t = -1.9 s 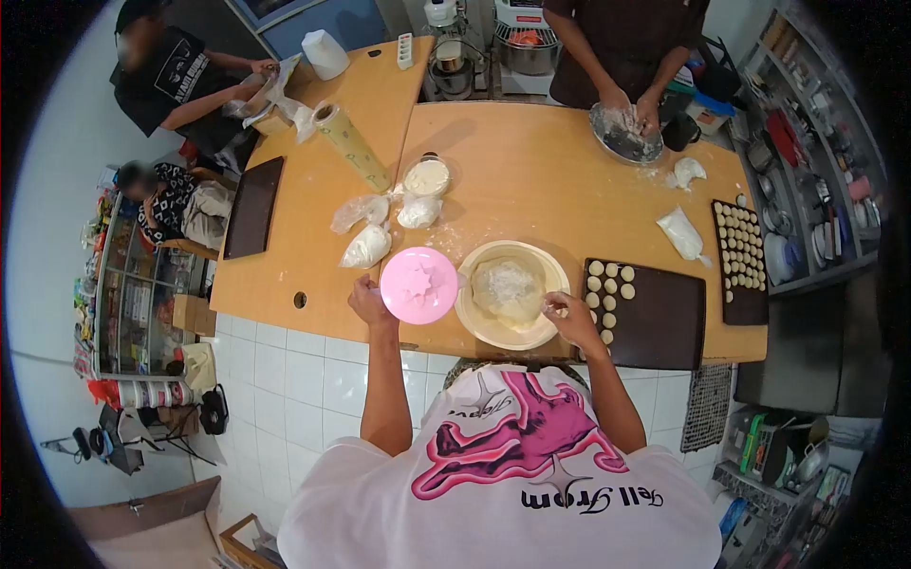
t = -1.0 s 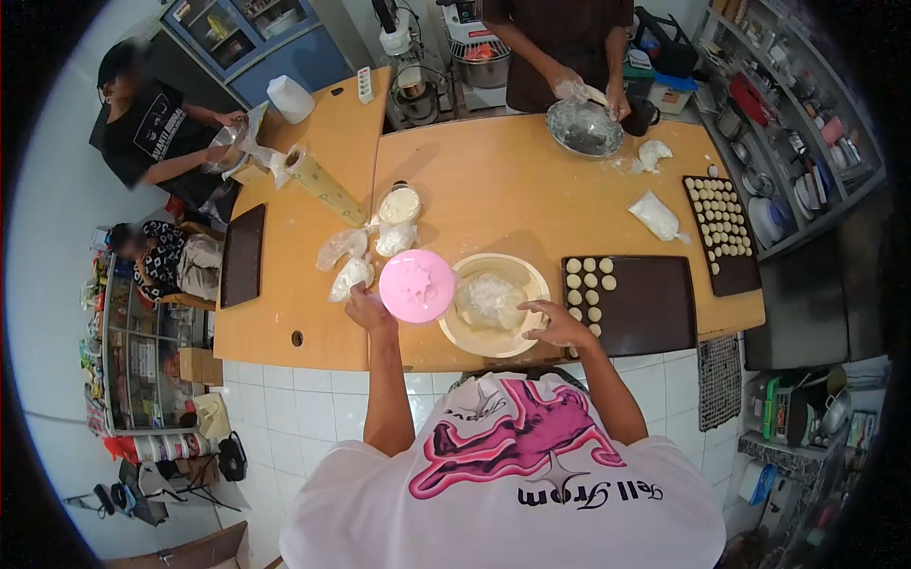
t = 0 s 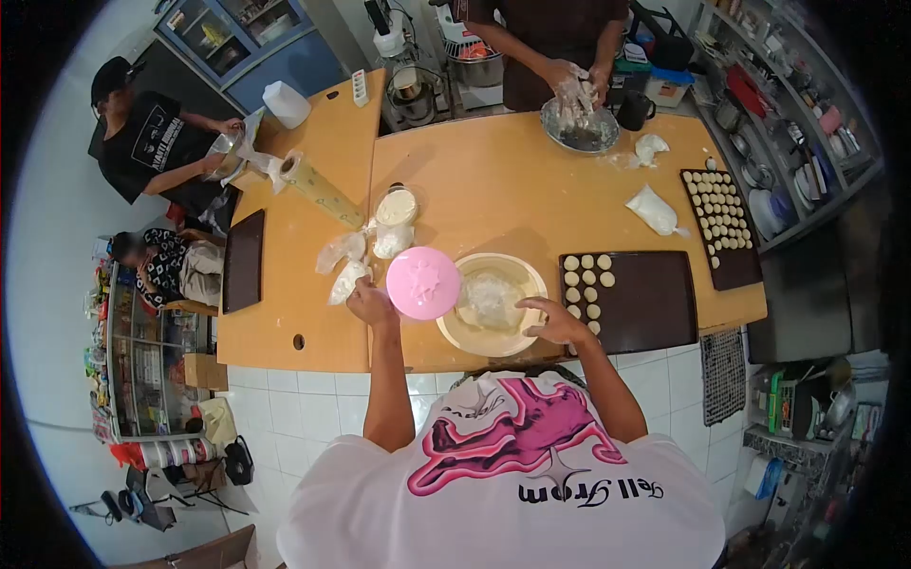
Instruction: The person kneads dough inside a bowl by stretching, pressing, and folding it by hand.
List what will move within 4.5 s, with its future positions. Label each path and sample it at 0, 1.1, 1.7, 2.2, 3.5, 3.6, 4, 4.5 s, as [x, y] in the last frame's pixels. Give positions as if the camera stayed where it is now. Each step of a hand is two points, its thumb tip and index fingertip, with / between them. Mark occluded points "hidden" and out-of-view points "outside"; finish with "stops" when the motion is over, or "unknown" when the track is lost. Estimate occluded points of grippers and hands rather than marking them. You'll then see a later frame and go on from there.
plastic pitcher with pink lid: [423, 283] [371, 314] [384, 327] stops
cream plastic mixing bowl: [491, 304] [491, 304] [491, 304] [491, 304] [511, 307] stops
lump of pale dough: [488, 300] [488, 300] [481, 301] [471, 292] [505, 306] [510, 308] [513, 311] [524, 309]
left hand: [362, 277]/[373, 288] [342, 329]/[344, 329] [346, 341]/[355, 349] [403, 328]/[398, 324] [470, 325]/[463, 326] stops
right hand: [527, 335]/[518, 306] [534, 297]/[530, 280] [487, 300]/[484, 271] [460, 302]/[457, 275] [498, 294]/[497, 278] [489, 298]/[489, 282] [511, 322]/[503, 304] [544, 340]/[532, 330]

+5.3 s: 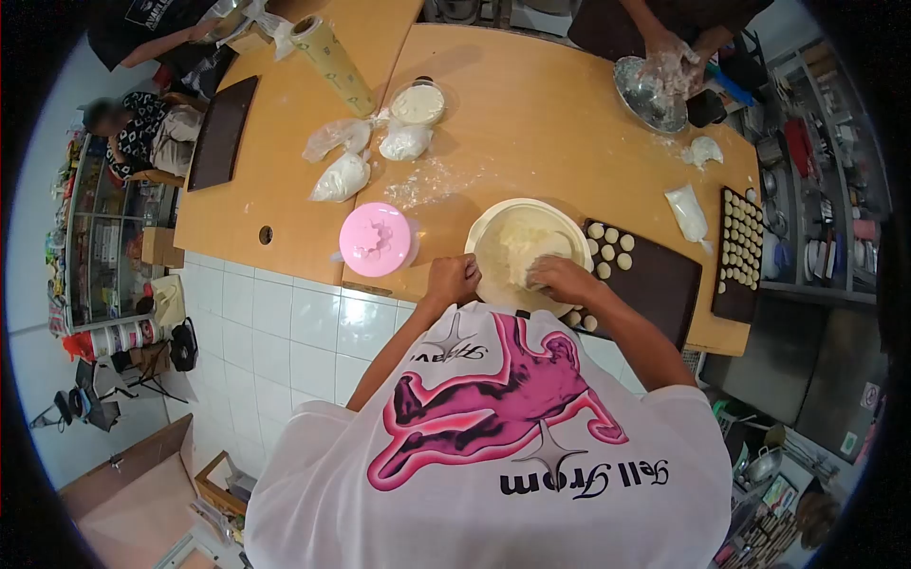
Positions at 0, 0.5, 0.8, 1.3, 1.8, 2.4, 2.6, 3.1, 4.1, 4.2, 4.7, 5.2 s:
lump of pale dough: [539, 260] [531, 255] [532, 266] [534, 279] [546, 275] [539, 269] [532, 270] [528, 261] [532, 273] [533, 270] [533, 249] [530, 264]
left hand: [477, 271]/[465, 274] [476, 274]/[467, 278] [475, 278]/[465, 281] [479, 277]/[470, 280] [480, 273]/[467, 277] [478, 274]/[464, 277] [478, 276]/[464, 279] [483, 281]/[471, 280] [504, 219]/[509, 205] stops
right hand: [545, 290]/[531, 284] [538, 276]/[531, 248] [525, 289]/[539, 250] [532, 291]/[550, 271] [537, 255]/[545, 265] [533, 248]/[534, 261] [528, 275]/[542, 254] [522, 278]/[534, 240] [528, 285]/[537, 262] [525, 279]/[536, 257] [532, 265]/[540, 233] [529, 282]/[518, 249]

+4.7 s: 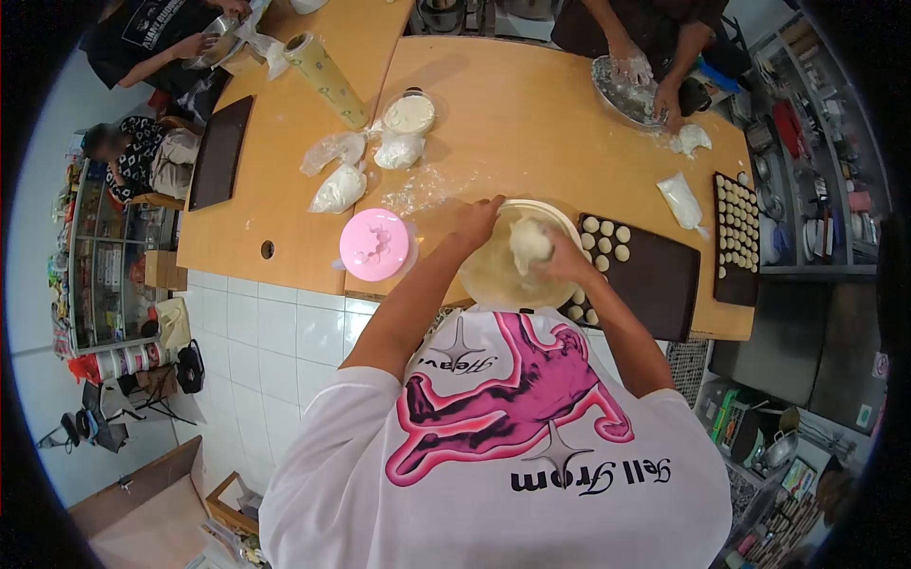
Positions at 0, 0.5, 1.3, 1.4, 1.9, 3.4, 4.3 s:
lump of pale dough: [530, 245] [528, 260] [517, 249] [528, 264] [521, 281] [539, 237] [533, 230]
right hand: [530, 261]/[536, 229] [528, 277]/[515, 245] [527, 269]/[523, 235] [542, 281]/[536, 258] [521, 284]/[515, 268] [532, 227]/[540, 209] [525, 221]/[534, 202]

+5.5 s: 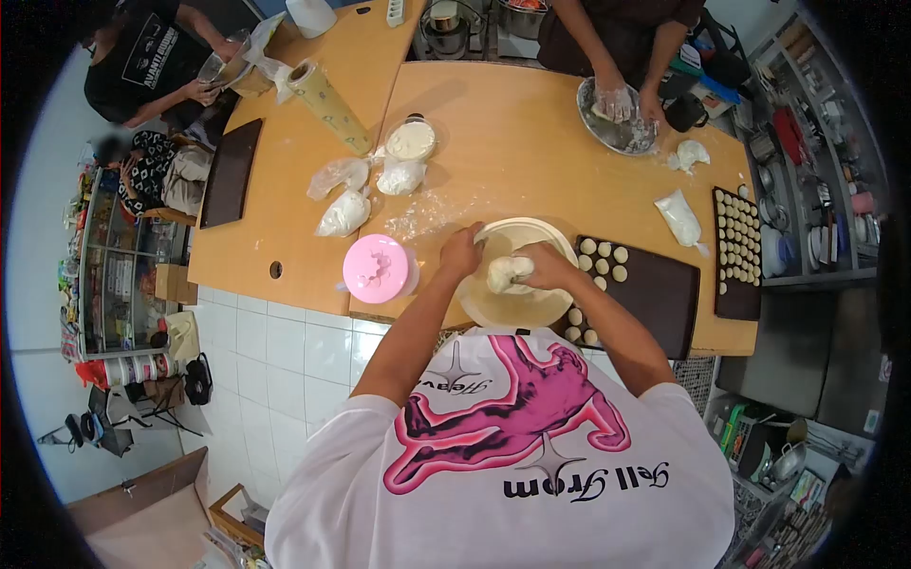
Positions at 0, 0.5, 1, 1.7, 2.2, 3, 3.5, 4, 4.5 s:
lump of pale dough: [510, 275] [524, 291] [515, 285] [531, 292] [530, 296] [517, 273] [518, 269] [510, 267] [529, 274]
right hand: [518, 282]/[511, 264] [547, 303]/[524, 273] [527, 296]/[506, 280] [534, 302]/[531, 302] [535, 300]/[520, 295] [528, 275]/[507, 271] [513, 270]/[515, 254] [523, 273]/[504, 253] [519, 269]/[519, 258]

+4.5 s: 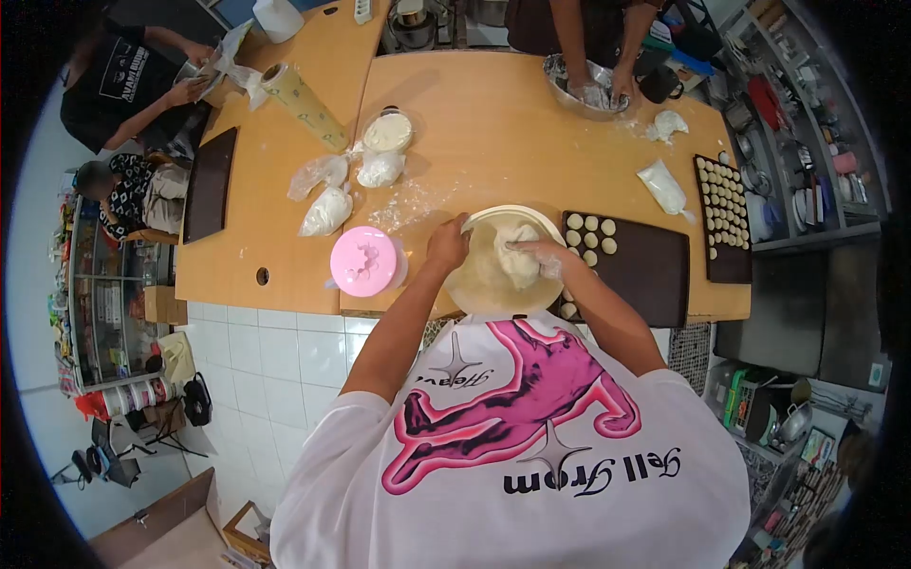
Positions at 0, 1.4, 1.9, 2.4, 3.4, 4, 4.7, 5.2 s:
lump of pale dough: [518, 253] [518, 276] [518, 246] [507, 254] [513, 231] [506, 246] [514, 238] [502, 222]
left hand: [470, 234]/[470, 218] [472, 236]/[472, 219] [512, 254]/[505, 216] [489, 211]/[488, 236] [516, 215]/[499, 196] [479, 207]/[494, 215] [535, 257]/[521, 212] [456, 187]/[478, 195]
right hand: [508, 249]/[507, 239] [525, 292]/[514, 268] [531, 220]/[511, 222] [513, 232]/[508, 241] [531, 206]/[510, 214] [519, 218]/[496, 227] [532, 206]/[502, 210] [518, 226]/[528, 206]

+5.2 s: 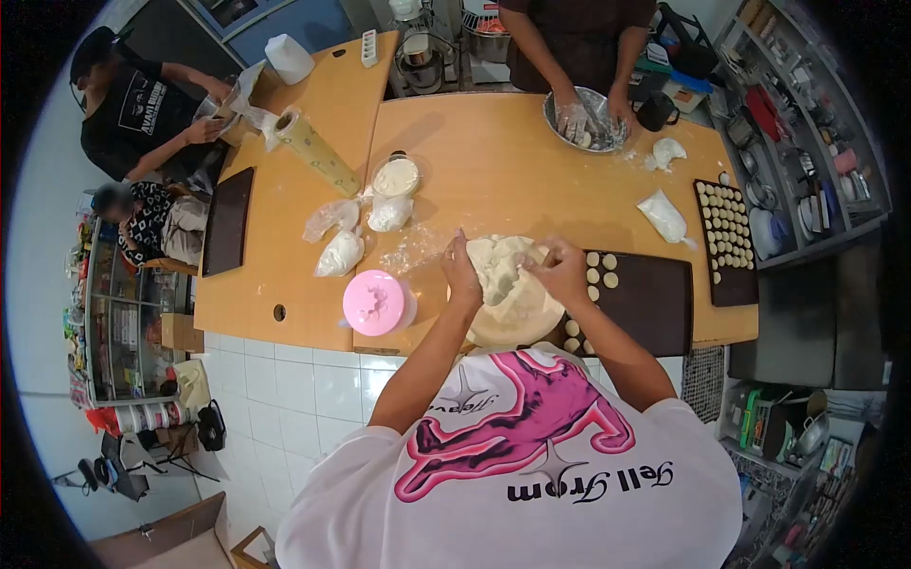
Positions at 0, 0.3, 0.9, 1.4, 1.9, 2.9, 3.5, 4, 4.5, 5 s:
lump of pale dough: [501, 265] [512, 266] [528, 254] [504, 248] [530, 259] [501, 256] [495, 255] [530, 244] [493, 246] [528, 262]
left hand: [457, 232]/[478, 239] [467, 225]/[484, 230] [449, 228]/[472, 220] [498, 249]/[487, 234] [488, 231]/[533, 222] [472, 203]/[494, 195] [451, 210]/[479, 194] [504, 253]/[511, 226] [447, 215]/[477, 219] [490, 226]/[494, 204]
right hand: [515, 268]/[525, 248] [499, 267]/[508, 230] [554, 220]/[525, 222] [520, 237]/[522, 210] [552, 199]/[528, 186] [500, 262]/[515, 211] [513, 248]/[503, 215] [565, 192]/[544, 188] [521, 258]/[546, 181] [524, 292]/[512, 264]

